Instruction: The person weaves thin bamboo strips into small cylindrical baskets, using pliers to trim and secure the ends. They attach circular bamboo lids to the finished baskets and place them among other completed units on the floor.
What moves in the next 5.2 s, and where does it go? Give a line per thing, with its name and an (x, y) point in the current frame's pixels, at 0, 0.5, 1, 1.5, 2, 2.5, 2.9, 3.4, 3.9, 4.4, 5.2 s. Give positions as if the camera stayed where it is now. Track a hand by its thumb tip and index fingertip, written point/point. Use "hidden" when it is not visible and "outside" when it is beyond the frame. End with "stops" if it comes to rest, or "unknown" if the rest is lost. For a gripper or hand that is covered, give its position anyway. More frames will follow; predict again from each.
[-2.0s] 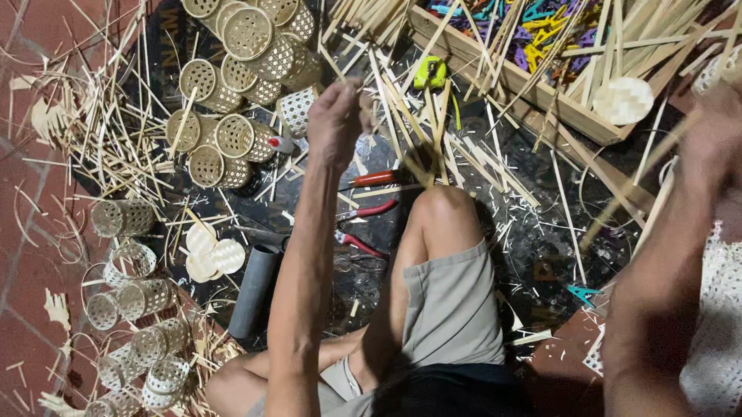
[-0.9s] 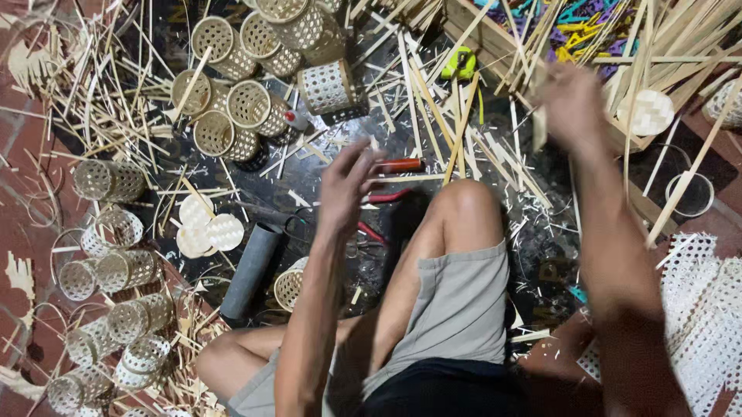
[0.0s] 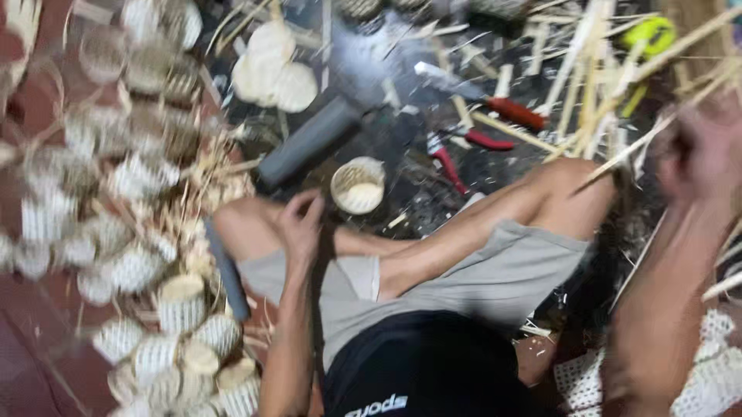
wide gray plastic pipe: (308, 144) (318, 132) (341, 212) (383, 297) (423, 264) (413, 287) (433, 309) (355, 224) (298, 123) (296, 152) (296, 152)
small woven bamboo basket: (357, 185) (357, 185) (357, 185) (357, 185) (357, 185) (357, 185) (357, 185) (357, 185) (357, 185) (357, 185) (364, 214)
round woven bamboo lid: (362, 197) (362, 197) (362, 197) (362, 197) (362, 197) (362, 197) (362, 197) (362, 197) (362, 197) (362, 197) (386, 205)
long thin bamboo strip: (649, 137) (505, 161) (473, 249) (470, 322) (377, 296) (408, 304) (396, 333) (397, 257) (444, 233) (454, 209) (409, 158)
left hand: (315, 197)/(313, 189) (337, 166)/(308, 134) (341, 246)/(366, 211) (378, 309)/(396, 305) (401, 304)/(408, 272) (392, 308)/(414, 262) (400, 316)/(427, 303) (342, 245)/(366, 211) (309, 142)/(281, 113) (348, 177)/(335, 156) (358, 203)/(356, 182)
right hand: (679, 104)/(680, 94) (499, 161)/(495, 161) (446, 241)/(443, 240) (545, 273)/(532, 281) (395, 324)/(387, 302) (455, 309)/(457, 264) (407, 331)/(399, 283) (422, 206)/(418, 186) (434, 176)/(428, 168) (441, 170)/(441, 161) (402, 186)/(399, 173)

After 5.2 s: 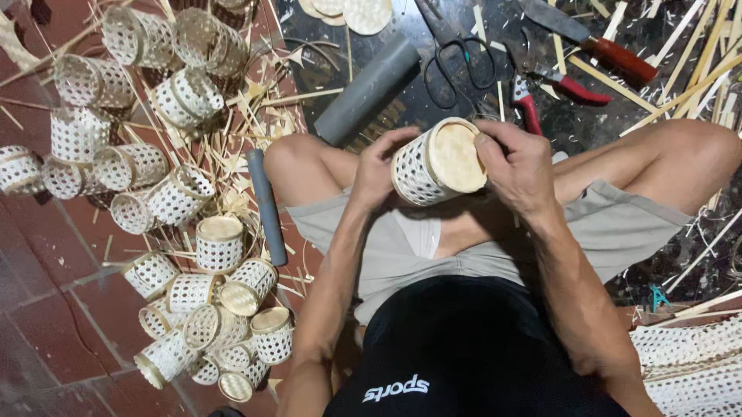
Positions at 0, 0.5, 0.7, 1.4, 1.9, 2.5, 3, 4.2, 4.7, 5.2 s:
small woven bamboo basket: (435, 164) (436, 134) (436, 132) (431, 128) (435, 131) (438, 134) (441, 144) (441, 161) (445, 157) (450, 173)
round woven bamboo lid: (457, 158) (435, 136) (434, 143) (428, 138) (433, 138) (434, 143) (439, 151) (441, 162) (445, 164) (449, 171)
left hand: (416, 155)/(415, 132) (428, 146)/(411, 115) (424, 141)/(412, 110) (412, 124)/(410, 104) (426, 108)/(420, 105) (433, 116)/(428, 98) (438, 113)/(436, 114) (440, 136)/(435, 134) (429, 143)/(429, 136) (438, 149)/(433, 150)
right hand: (482, 137)/(479, 123) (445, 136)/(457, 113) (440, 131)/(458, 104) (456, 120)/(462, 112) (441, 109)/(453, 102) (450, 120)/(460, 106) (464, 124)/(470, 113) (461, 141)/(464, 132) (459, 147)/(465, 134) (462, 149)/(466, 139)

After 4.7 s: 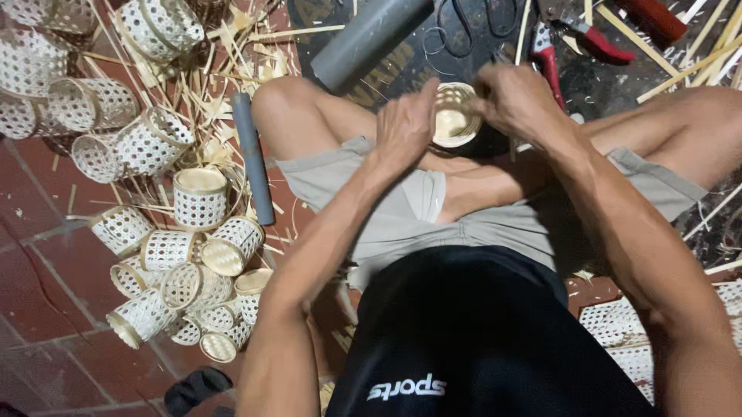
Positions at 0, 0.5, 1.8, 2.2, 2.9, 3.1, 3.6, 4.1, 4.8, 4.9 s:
small woven bamboo basket: (453, 116) (456, 136) (450, 116) (453, 119) (450, 189) (461, 141) (432, 112) (428, 105) (437, 120) (436, 122)
round woven bamboo lid: (452, 124) (455, 134) hidden hidden (449, 198) (455, 154) (430, 120) (427, 107) (429, 130) (430, 133)
left hand: (435, 100)/(436, 93) (444, 108)/(438, 110) (434, 135)/(431, 112) (433, 156)/(432, 136) (434, 237)/(431, 231) (433, 187)/(437, 178) (431, 153)/(421, 151) (414, 119)/(415, 110) (427, 164)/(424, 154) (429, 162)/(425, 151)
right hand: (467, 107)/(474, 93) (469, 110)/(474, 99) (444, 108)/(441, 125) (445, 139)/(446, 141) (481, 242)/(465, 221) (492, 191)/(469, 173) (459, 140)/(460, 134) (454, 105)/(451, 83) (448, 155)/(454, 146) (450, 162)/(456, 149)

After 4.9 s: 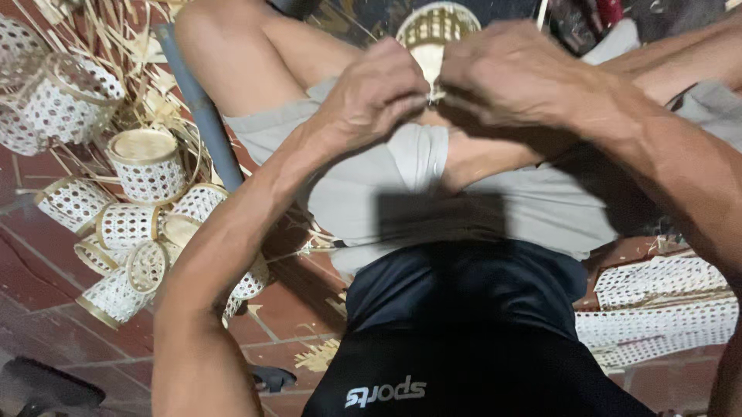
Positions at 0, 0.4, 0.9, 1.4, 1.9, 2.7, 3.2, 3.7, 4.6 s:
small woven bamboo basket: (438, 44) (440, 76) (429, 81) (420, 18) (429, 3) outside outside outside (451, 24)
round woven bamboo lid: (430, 61) (427, 54) (423, 45) (419, 34) (424, 23) (425, 16) (427, 16) (436, 12) (457, 25)
left hand: (428, 105)/(424, 90) (416, 113)/(427, 91) (405, 106)/(417, 84) (409, 94)/(419, 71) (419, 77)/(428, 56) (429, 53)/(435, 32) (424, 46)/(434, 30) (427, 45)/(441, 16) (437, 22)/(435, 5)
right hand: (458, 102)/(466, 84) (460, 108)/(452, 95) (471, 91)/(460, 73) (455, 78)/(447, 59) (458, 66)/(444, 46) (455, 68)/(457, 53) (454, 69)/(455, 52) (461, 49)/(467, 36) outside

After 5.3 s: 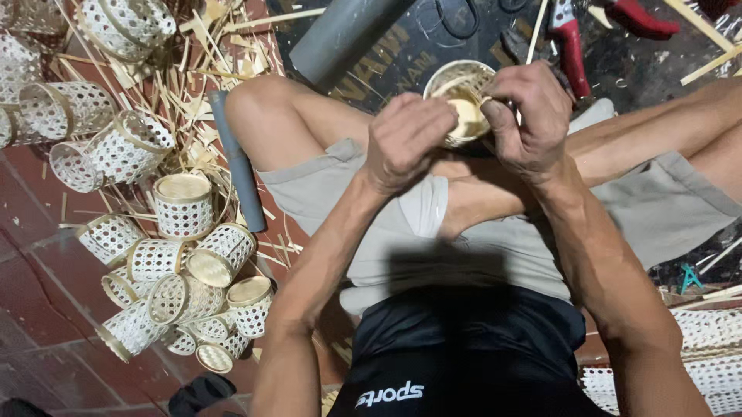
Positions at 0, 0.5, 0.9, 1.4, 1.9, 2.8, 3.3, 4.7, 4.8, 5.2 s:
small woven bamboo basket: (463, 102) (469, 101) (476, 103) (444, 81) (449, 89) (453, 97) (447, 103) (413, 140) (398, 163) (406, 133)
round woven bamboo lid: (464, 117) (460, 109) (470, 112) (440, 93) (445, 99) (450, 106) (446, 112) (454, 127) (447, 137) (526, 31)
curved thin bamboo strip: (464, 81) (540, 66) (495, 4) hidden hidden hidden hidden (516, 5) stops
left hand: (450, 129)/(452, 112) (435, 95)/(425, 64) (445, 86)/(444, 69) (413, 84)/(418, 51) (422, 88)/(425, 57) (421, 102)/(415, 84) (413, 121)/(409, 95) (361, 174)/(394, 129) (380, 207)/(412, 130) (411, 174)/(415, 128)
right hand: (494, 93)/(502, 89) (675, 18)/(649, 37) outside/(598, 0) (464, 62)/(483, 61) (463, 57)/(474, 55) (474, 68)/(478, 54) (474, 107)/(475, 88) (437, 179)/(458, 69) (429, 194)/(422, 106) (527, 39)/(515, 58)

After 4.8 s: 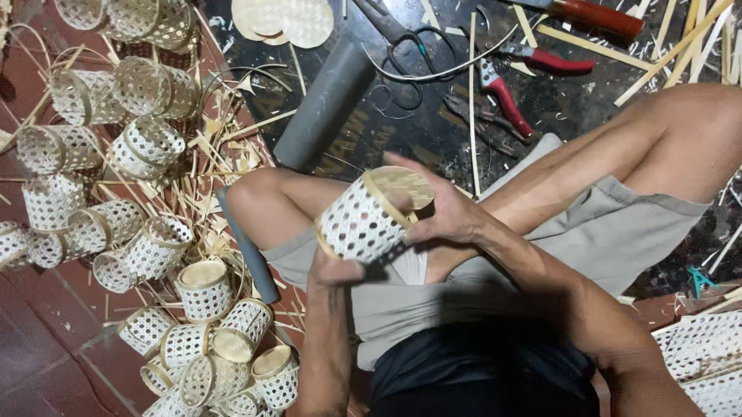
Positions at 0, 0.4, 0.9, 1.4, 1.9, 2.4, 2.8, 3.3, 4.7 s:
small woven bamboo basket: (364, 219) (371, 192) (390, 157) (371, 158) stops
round woven bamboo lid: (403, 189) (453, 91) outside stops
long thin bamboo strip: (472, 104) (472, 104) (472, 101) (441, 214) (276, 266) (106, 316) (179, 282) (188, 294) (312, 285)
dark metal pliers: (483, 123) (483, 123) (483, 123) (483, 123) (469, 101) (472, 150) (430, 243) (448, 240) (441, 255)
left hand: (357, 259)/(376, 188) (388, 224)/(387, 182) (428, 181)/(412, 171) (411, 183)/(431, 173) (318, 254)/(320, 231) (331, 227)/(322, 210) (346, 247)/(364, 227) (373, 242)/(374, 227) (382, 249)/(379, 239)
right hand: (406, 238)/(389, 163) (466, 92)/(463, 107) (482, 142)/(494, 128) (527, 260)/(519, 241) (494, 112)/(502, 97) (508, 170)/(497, 156) (500, 247)/(467, 230) (499, 250)/(489, 245) (488, 268)/(495, 262)

